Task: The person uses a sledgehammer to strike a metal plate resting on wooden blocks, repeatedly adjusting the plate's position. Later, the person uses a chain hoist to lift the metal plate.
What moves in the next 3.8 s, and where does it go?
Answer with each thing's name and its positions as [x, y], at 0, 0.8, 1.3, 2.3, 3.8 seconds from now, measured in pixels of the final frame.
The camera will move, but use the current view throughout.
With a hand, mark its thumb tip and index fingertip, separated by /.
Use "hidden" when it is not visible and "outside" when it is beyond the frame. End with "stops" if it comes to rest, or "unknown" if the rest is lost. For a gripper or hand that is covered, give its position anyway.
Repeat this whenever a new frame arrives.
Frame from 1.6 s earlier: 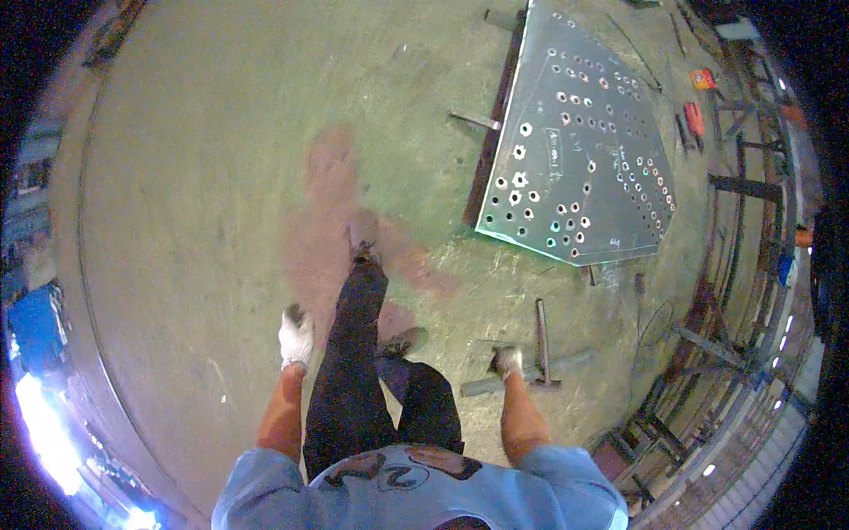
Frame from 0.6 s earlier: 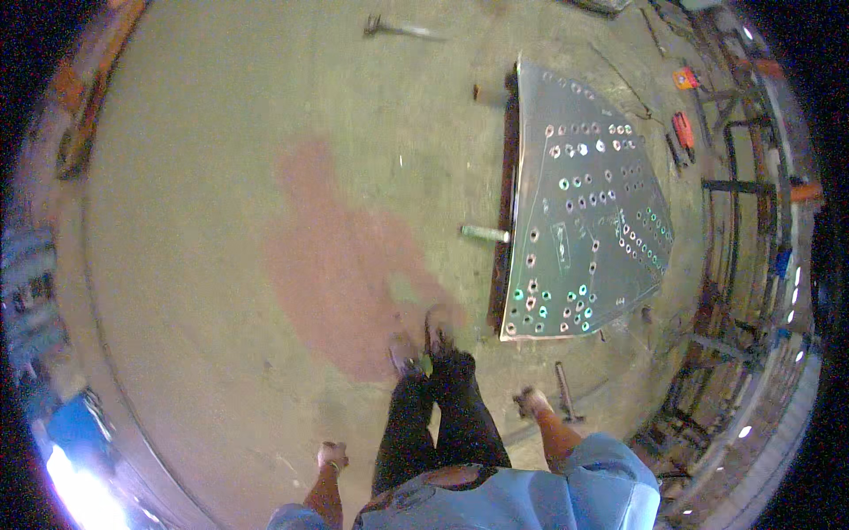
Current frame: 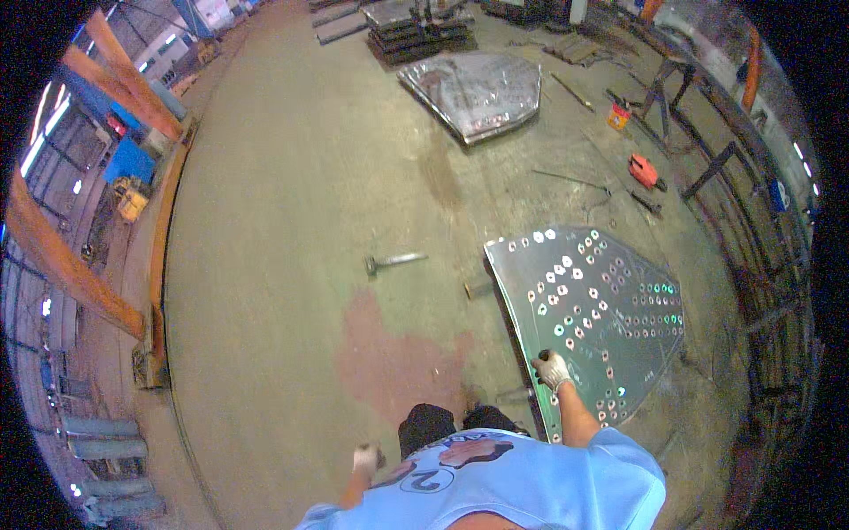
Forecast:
left hand: [379, 441]/[375, 439] [312, 178]/[309, 181] [328, 222]/[324, 227] [348, 102]/[347, 105] [360, 37]/[359, 39]
right hand: [539, 364]/[545, 358] [484, 357]/[485, 356] [475, 328]/[479, 329] [438, 189]/[439, 197] outside

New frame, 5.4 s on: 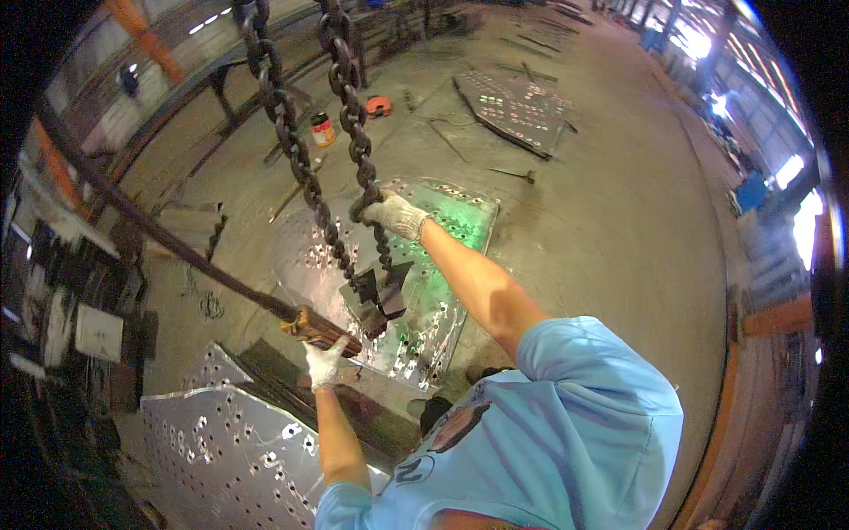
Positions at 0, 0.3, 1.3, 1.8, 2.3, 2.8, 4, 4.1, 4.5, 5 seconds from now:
yellow hoist pendant control: [322, 333] [377, 358] [516, 323] [612, 326] [632, 325] [641, 267] [634, 123] [631, 117] [618, 93] [614, 60]
hoist chain sling with plate clamps: [358, 159] [368, 185] [414, 233] [363, 216] [362, 203] [404, 180] [510, 99] [520, 93] [531, 71] [534, 65]
left hand: [342, 339]/[312, 328] [395, 358]/[350, 362] [480, 342]/[451, 343] [526, 385]/[496, 391] [543, 384]/[512, 388] [549, 349]/[526, 349] [604, 195]/[590, 199] [603, 191]/[589, 197] [604, 164]/[593, 168] [603, 111]/[595, 114]
right hand: [360, 219]/[357, 211] [378, 220]/[376, 213] [442, 277]/[438, 245] [373, 245]/[375, 236] [391, 235]/[391, 236] [426, 210]/[416, 203] [507, 92]/[500, 89] [518, 85]/[510, 83] [534, 78]/[533, 82] [532, 63]/[528, 67]

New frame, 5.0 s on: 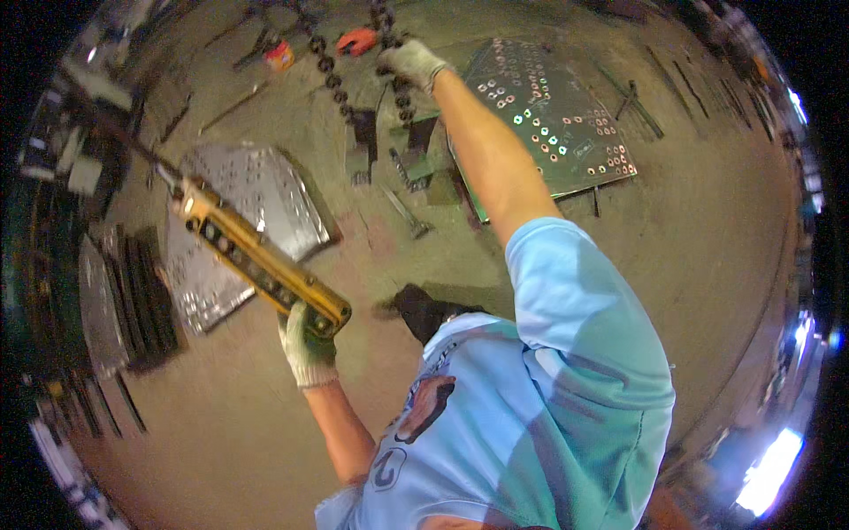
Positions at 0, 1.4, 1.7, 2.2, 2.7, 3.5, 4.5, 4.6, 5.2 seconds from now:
yellow hoist pendant control: [261, 260] [455, 306] [404, 348] [373, 306] [460, 257] [575, 122] [626, 66] [632, 77] [682, 107]
hoist chain sling with plate clamps: [395, 66] [459, 88] [420, 107] [438, 86] [532, 45] outside outside outside outside
left hand: [292, 312]/[289, 296] [533, 355]/[495, 328] [497, 398]/[455, 359] [474, 358]/[444, 327] [548, 318]/[517, 282] [656, 193]/[603, 170] [640, 75]/[626, 82] [649, 86]/[626, 92] [716, 135]/[675, 128]
right hand: [367, 64]/[377, 69] [418, 37]/[416, 43] [360, 28]/[366, 40] [407, 26]/[408, 33] outside/[501, 1] outside outside outside outside

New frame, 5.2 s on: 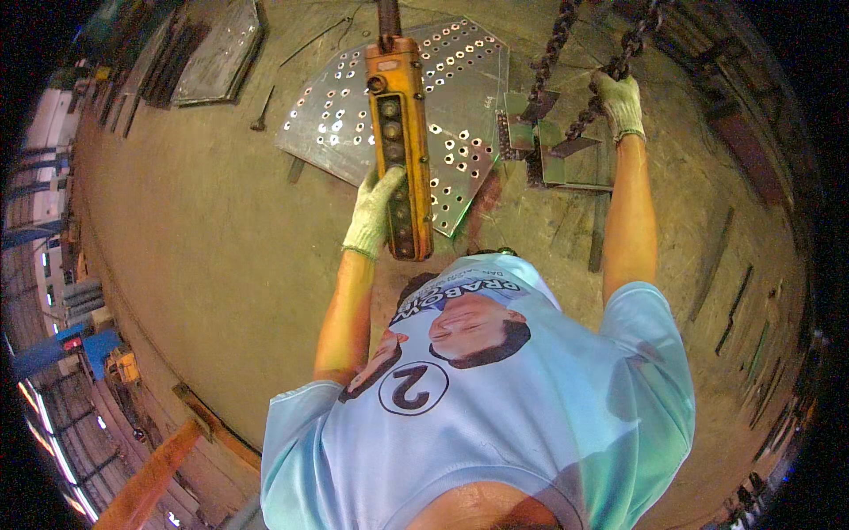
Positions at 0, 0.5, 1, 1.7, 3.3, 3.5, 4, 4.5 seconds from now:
yellow hoist pendant control: [399, 148] [397, 161] [395, 172] [391, 168] [470, 140] [463, 157] [463, 157] [499, 158]
hoist chain sling with plate clamps: [613, 73] [603, 81] [571, 81] [578, 78] [583, 68] [568, 77] [600, 91] [588, 71]
left hand: [398, 169]/[403, 161] [400, 181]/[408, 174] [401, 192]/[403, 188] [400, 184]/[403, 177] [467, 135]/[461, 137] [459, 152]/[453, 153] [461, 157]/[453, 159] [496, 151]/[483, 152]
right hand: [597, 74]/[599, 79] [589, 81]/[593, 83] [555, 83]/[562, 83] [552, 107]/[558, 103] [552, 98]/[548, 101] [545, 104]/[542, 107] [554, 117]/[557, 124] [548, 111]/[548, 111]

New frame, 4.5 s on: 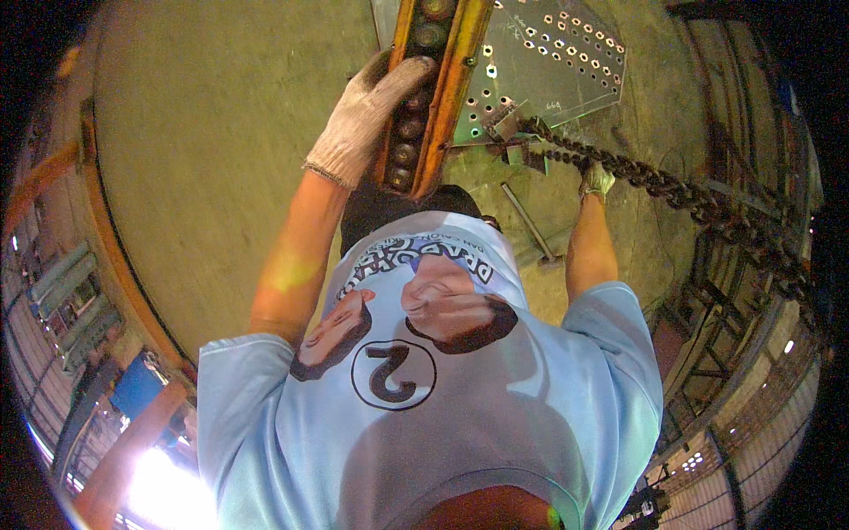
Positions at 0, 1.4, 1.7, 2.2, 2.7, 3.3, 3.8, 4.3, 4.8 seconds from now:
yellow hoist pendant control: [431, 86] [413, 58] [431, 64] [445, 76] [417, 65] [412, 59] [436, 58] [479, 36] [435, 24]
hoist chain sling with plate clamps: [657, 185] [630, 131] [643, 156] [654, 179] [638, 181] [648, 175] [651, 162] [691, 133] [673, 130]
left hand: [427, 66]/[426, 66] [403, 49]/[396, 47] [423, 52]/[416, 48] [436, 75]/[433, 69] [411, 69]/[410, 51] [395, 58]/[410, 50] [418, 49]/[437, 48] [470, 40]/[471, 42] [431, 16]/[433, 25]
right hand: [583, 164]/[583, 163] [560, 137]/[564, 128] [562, 144]/[566, 139] [566, 148]/[568, 143] [578, 154]/[570, 144] [575, 165]/[569, 159] [572, 167]/[582, 157] [569, 141]/[573, 118] [572, 130]/[579, 117]

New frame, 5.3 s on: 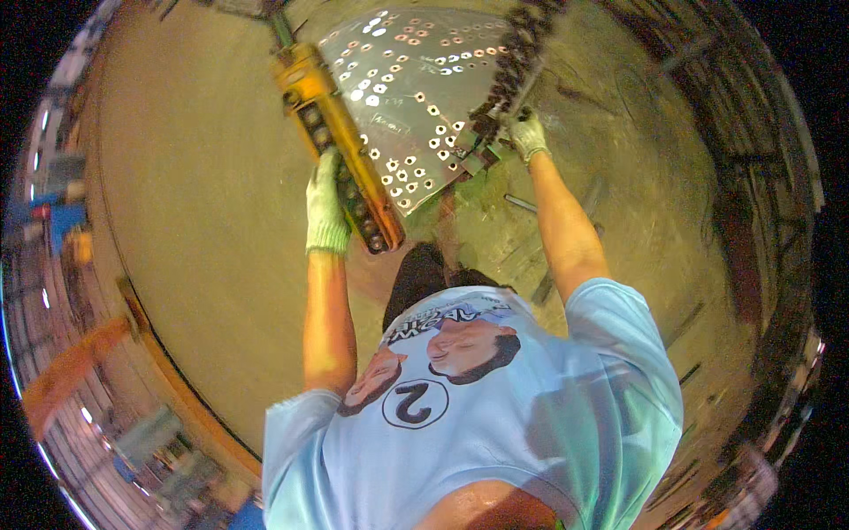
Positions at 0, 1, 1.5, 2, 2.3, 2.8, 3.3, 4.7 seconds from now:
yellow hoist pendant control: [340, 148] [357, 155] [346, 157] [366, 153] [381, 155] [407, 126] [356, 120] [408, 134]
hoist chain sling with plate clamps: [517, 82] [525, 107] stops
long-handled sledgehammer: [523, 204] [523, 204] [523, 204] [523, 204] [523, 204] [523, 204] [569, 209] [618, 154]
left hand: [328, 152]/[347, 150] [337, 147]/[367, 143] [330, 157]/[353, 151] [347, 167]/[368, 157] [363, 160]/[386, 156] [397, 130]/[399, 127] [372, 119]/[345, 114] [419, 124]/[386, 122]
right hand: [505, 110]/[514, 107] [525, 286]/[531, 285] [525, 283]/[530, 293] [517, 278]/[522, 279] [521, 295]/[527, 294] [559, 277]/[559, 277] [532, 227]/[533, 229] [574, 190]/[576, 192]

